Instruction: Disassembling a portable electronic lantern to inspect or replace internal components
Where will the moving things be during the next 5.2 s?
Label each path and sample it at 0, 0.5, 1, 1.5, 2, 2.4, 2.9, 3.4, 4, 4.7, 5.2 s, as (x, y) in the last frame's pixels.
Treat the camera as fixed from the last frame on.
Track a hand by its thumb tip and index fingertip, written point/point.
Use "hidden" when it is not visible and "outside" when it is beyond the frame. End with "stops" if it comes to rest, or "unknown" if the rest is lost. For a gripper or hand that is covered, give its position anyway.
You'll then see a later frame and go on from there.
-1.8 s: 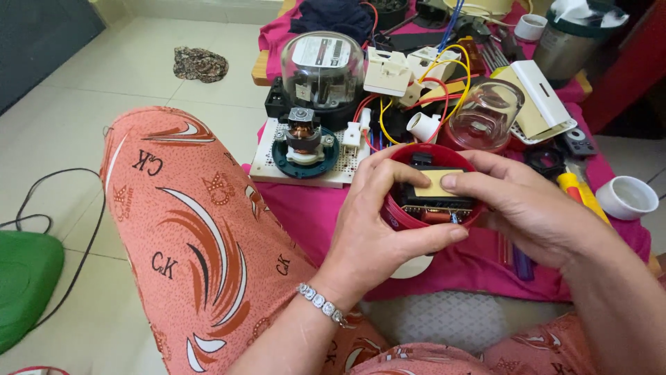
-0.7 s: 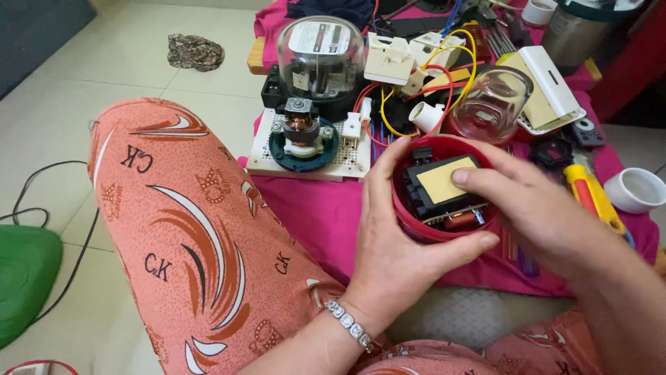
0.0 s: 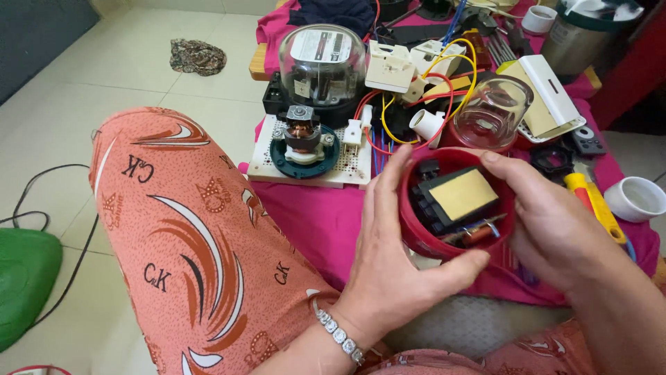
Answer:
red portable lantern: (456, 204) (453, 207) (433, 195) (437, 196) (439, 198) (427, 217) (420, 216) (416, 217) (437, 197) stops
round black base cover: hidden hidden (511, 192) (536, 172) (517, 152) (454, 174) (445, 176) (442, 171) (525, 133) (532, 129) (531, 131)
black battery with yellow pad: (459, 198) (456, 205) (435, 181) (440, 184) (441, 185) hidden hidden hidden (439, 184) stops
left hand: (479, 258)/(410, 146) (485, 273)/(417, 156) (468, 246)/(394, 149) (472, 248)/(397, 152) (474, 251)/(399, 151) (474, 251)/(397, 151) (472, 247)/(395, 149) (472, 245)/(395, 150) (472, 250)/(396, 150) stops
right hand: (491, 160)/(454, 154) (471, 170)/(437, 160) (524, 209)/(529, 193) (531, 175)/(537, 162) (535, 115)/(510, 111) (480, 127)/(468, 131) (433, 200)/(442, 125) (428, 203)/(450, 123) (574, 89)/(491, 89) (593, 80)/(498, 88) (589, 81)/(495, 86)

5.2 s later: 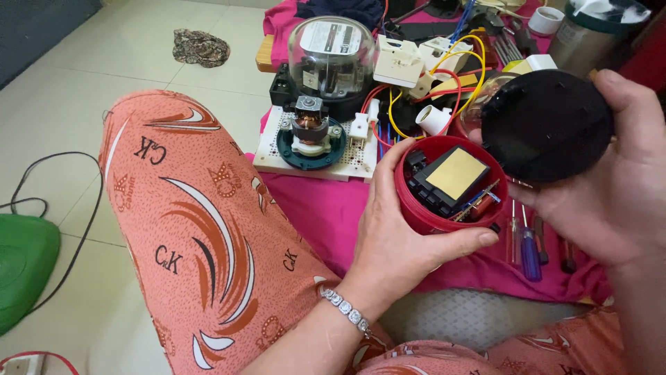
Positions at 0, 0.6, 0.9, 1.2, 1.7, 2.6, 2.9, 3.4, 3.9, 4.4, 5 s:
red portable lantern: (450, 191) (451, 188) (449, 188) (454, 194) (454, 210) (456, 215) (455, 216) (449, 215) (463, 208) (460, 210) (471, 197)
round black base cover: (546, 127) (542, 125) (540, 126) (541, 131) (535, 138) (527, 144) (522, 147) (516, 148) (525, 146) (528, 145) (554, 137)
black battery with yellow pad: (454, 176) (454, 173) (452, 173) (446, 175) (455, 170) (463, 172) (461, 172) (456, 175) (465, 169) (463, 169) (471, 184)
left hand: (486, 241)/(409, 143) (484, 232)/(439, 172) (485, 234)/(438, 173) (463, 192)/(431, 159) (459, 190)/(417, 179) (461, 189)/(425, 169) (459, 190)/(421, 171) (453, 192)/(414, 174) (470, 182)/(450, 152) (472, 183)/(451, 154) (511, 257)/(411, 120)
right hand: (609, 78)/(511, 82) (609, 76)/(515, 84) (605, 79)/(516, 82) (607, 84)/(516, 82) (601, 96)/(525, 82) (589, 110)/(525, 83) (586, 110)/(515, 89) (572, 114)/(515, 87) (582, 113)/(517, 90) (591, 112)/(525, 83) (604, 112)/(546, 96)

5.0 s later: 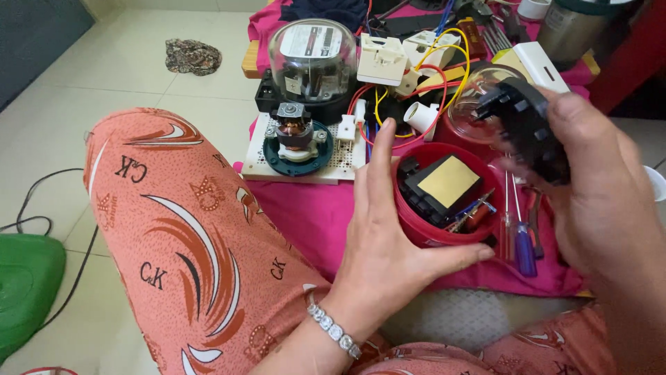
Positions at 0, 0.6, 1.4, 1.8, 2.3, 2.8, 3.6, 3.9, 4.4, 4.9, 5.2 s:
red portable lantern: (445, 198) (422, 215) (421, 215) (421, 216) (423, 215) (422, 214) (419, 215) stops
round black base cover: (529, 130) (443, 175) (432, 181) (430, 181) (434, 182) (438, 181) (434, 183) (430, 182) (430, 180) (425, 177) (426, 177)
left hand: (489, 256)/(382, 124) (463, 245)/(360, 126) (454, 239)/(367, 127) (456, 244)/(374, 131) (455, 243)/(387, 134) (458, 251)/(392, 137) (452, 246)/(413, 163) (456, 248)/(408, 150) (453, 246)/(397, 146) stops
right hand: (573, 103)/(520, 88) (418, 205)/(450, 128) (403, 218)/(428, 128) (401, 208)/(427, 133) (409, 214)/(436, 130) (411, 217)/(437, 140) (407, 212)/(435, 140) (406, 211)/(423, 126) (401, 205)/(434, 132) (399, 203)/(428, 128) (400, 203)/(422, 130)

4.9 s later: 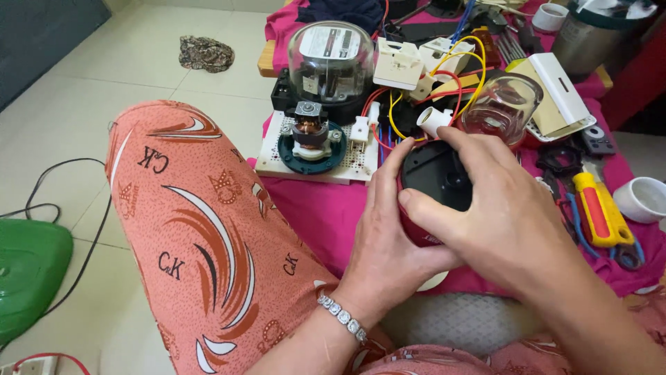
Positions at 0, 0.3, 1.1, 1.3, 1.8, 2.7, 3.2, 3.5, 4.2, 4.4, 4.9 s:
red portable lantern: (431, 215) (430, 214) (446, 212) (444, 216) (444, 218) (427, 225) (425, 227) (439, 211) (436, 189) (447, 170) (423, 160)
round black base cover: (440, 180) (441, 180) (450, 180) (448, 183) (449, 185) (435, 183) (432, 183) (447, 167) (447, 149) (450, 155) (425, 176)
left hand: (465, 248)/(409, 141) (467, 248)/(413, 145) (474, 242)/(410, 149) (475, 247)/(411, 149) (447, 212)/(418, 150) (418, 206)/(401, 142) (417, 203)/(406, 148) (427, 182)/(390, 171) (411, 152)/(417, 144) (392, 135)/(399, 120) (373, 155)/(389, 125)
right hand: (414, 204)/(444, 132) (415, 205)/(438, 134) (490, 152)/(448, 157) (483, 164)/(451, 161) (491, 169)/(461, 158) (473, 194)/(437, 170) (473, 175)/(438, 158) (493, 160)/(454, 158) (485, 161)/(442, 159) (480, 187)/(457, 124) (426, 231)/(457, 125)

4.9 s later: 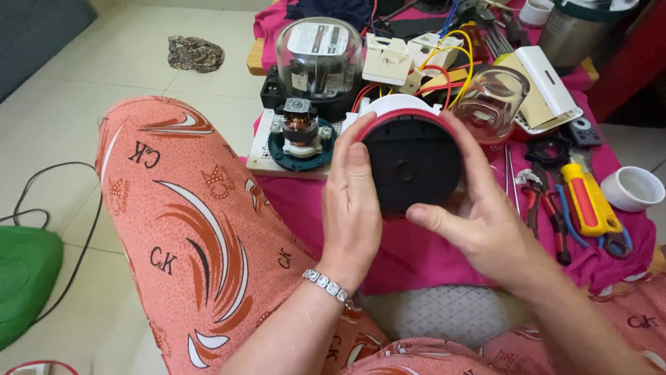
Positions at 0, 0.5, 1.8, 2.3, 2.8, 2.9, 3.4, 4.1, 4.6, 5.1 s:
red portable lantern: (408, 151) (400, 142) (401, 143) (402, 144) (414, 151) (422, 152) (420, 191) (407, 191) stops
round black base cover: (410, 167) (403, 168) (404, 181) (406, 181) (416, 160) (422, 147) (428, 158) (413, 153) (415, 157) (412, 161)
left hand: (357, 147)/(374, 118) (355, 152)/(365, 114) (361, 154)/(373, 122) (364, 151)/(377, 121) (365, 129)/(382, 114) (365, 109)/(383, 111) (380, 118)/(382, 147) (369, 123)/(375, 151) (374, 127)/(375, 146) (372, 132)/(384, 153)
right hand: (413, 221)/(440, 116) (419, 213)/(434, 107) (447, 172)/(435, 126) (452, 164)/(434, 122) (460, 127)/(435, 101) (473, 107)/(442, 86) (472, 120)/(445, 117) (441, 145)/(422, 118) (438, 161)/(425, 113) (441, 163)/(415, 142)

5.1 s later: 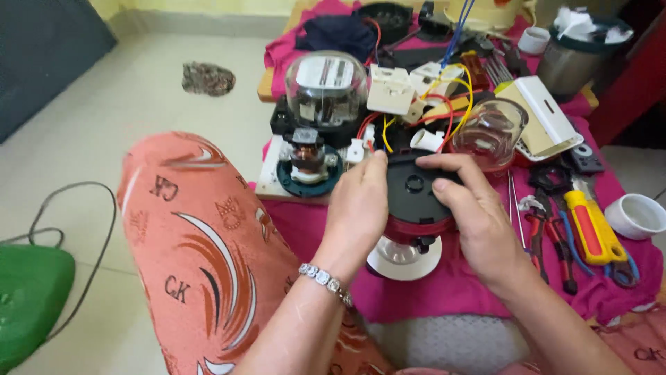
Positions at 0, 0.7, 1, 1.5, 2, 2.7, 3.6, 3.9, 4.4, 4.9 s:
red portable lantern: (414, 219) (408, 215) (410, 215) (409, 218) (412, 215) (406, 213) (415, 201) (429, 197) (429, 199) (429, 203)
round black base cover: (416, 185) (415, 180) (417, 180) (417, 184) (420, 178) (412, 177) (421, 166) (438, 165) (439, 167) (439, 175)
left hand: (376, 157)/(388, 176) (386, 140)/(398, 158) (388, 140)/(397, 161) (391, 144)/(397, 163) (389, 140)/(398, 159) (377, 134)/(404, 149) (413, 186)/(384, 136) (448, 218)/(396, 139) (447, 216)/(399, 141) (442, 226)/(400, 145)
right hand: (444, 189)/(419, 167) (445, 181)/(429, 136) (456, 181)/(424, 159) (458, 181)/(425, 161) (442, 197)/(434, 141) (435, 197)/(439, 129) (459, 167)/(438, 126) (480, 157)/(444, 130) (481, 158)/(442, 134) (480, 164)/(447, 135)

